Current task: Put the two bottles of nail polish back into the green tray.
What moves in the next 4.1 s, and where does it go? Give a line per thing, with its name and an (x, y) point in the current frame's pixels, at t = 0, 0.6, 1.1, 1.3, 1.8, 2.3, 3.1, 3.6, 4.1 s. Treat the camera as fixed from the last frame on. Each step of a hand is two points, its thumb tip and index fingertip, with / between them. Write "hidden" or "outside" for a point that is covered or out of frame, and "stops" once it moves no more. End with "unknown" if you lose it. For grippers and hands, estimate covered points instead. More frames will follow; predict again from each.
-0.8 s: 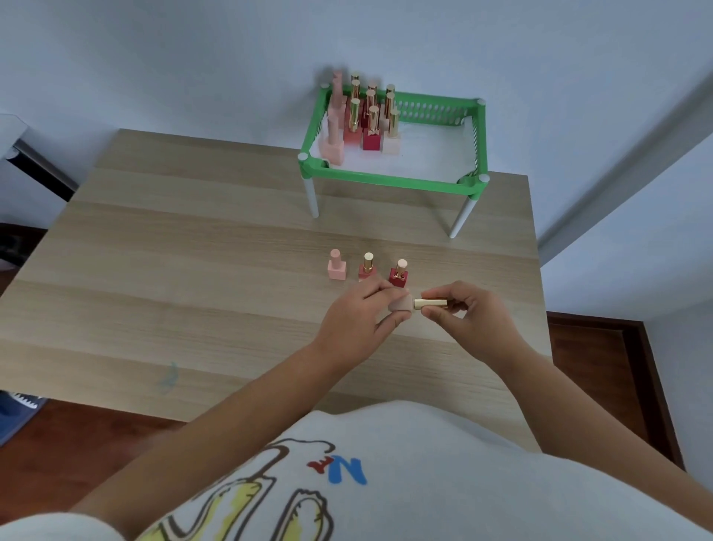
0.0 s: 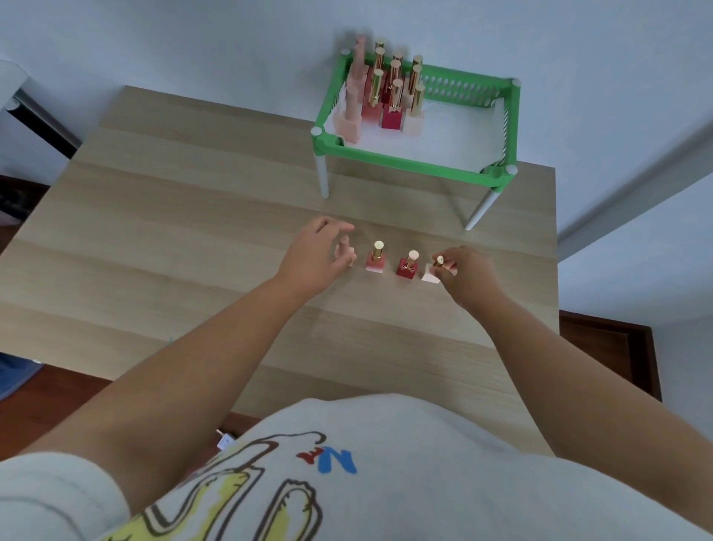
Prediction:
pale pink nail polish bottle with pink cap: (346, 253) (345, 253) (341, 203) (346, 145) (353, 118) (352, 117) (352, 110) (352, 99) (354, 90)
coral nail polish bottle with gold cap: (377, 259) (375, 257) (378, 225) (386, 159) (389, 108) (373, 108) (376, 100) (372, 94) (372, 89)
left hand: (351, 255)/(350, 229) (347, 249)/(345, 241) (340, 189)/(342, 175) (341, 124)/(345, 108) (354, 103)/(359, 90) (351, 111)/(358, 82) (356, 125)/(360, 82) (353, 113)/(349, 88) (354, 101)/(349, 65)
right hand: (434, 269)/(434, 262) (378, 252)/(377, 229) (385, 214)/(382, 209) (393, 147)/(394, 138) (391, 105)/(388, 95) (378, 107)/(371, 95) (376, 120)/(382, 115) (371, 112)/(386, 113) (369, 105)/(385, 107)

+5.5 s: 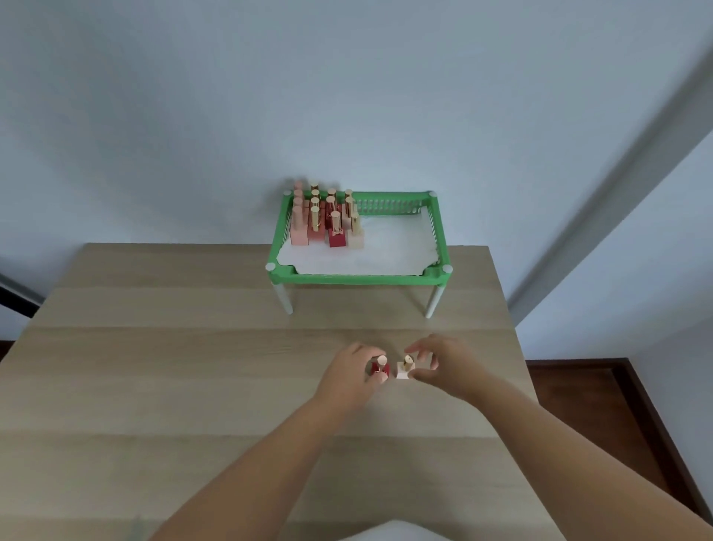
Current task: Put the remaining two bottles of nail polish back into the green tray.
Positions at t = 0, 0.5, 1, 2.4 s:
white nail polish bottle with gold cap: (404, 367) (391, 323) (364, 240) (350, 236)
dark red nail polish bottle: (380, 367) (369, 320) (337, 238) (336, 236)
left hand: (382, 373)/(385, 356) (365, 317)/(365, 305) (334, 236)/(332, 229) (328, 232)/(331, 203)
right hand: (413, 375)/(406, 356) (394, 322)/(392, 313) (367, 234)/(365, 224) (350, 238)/(354, 218)

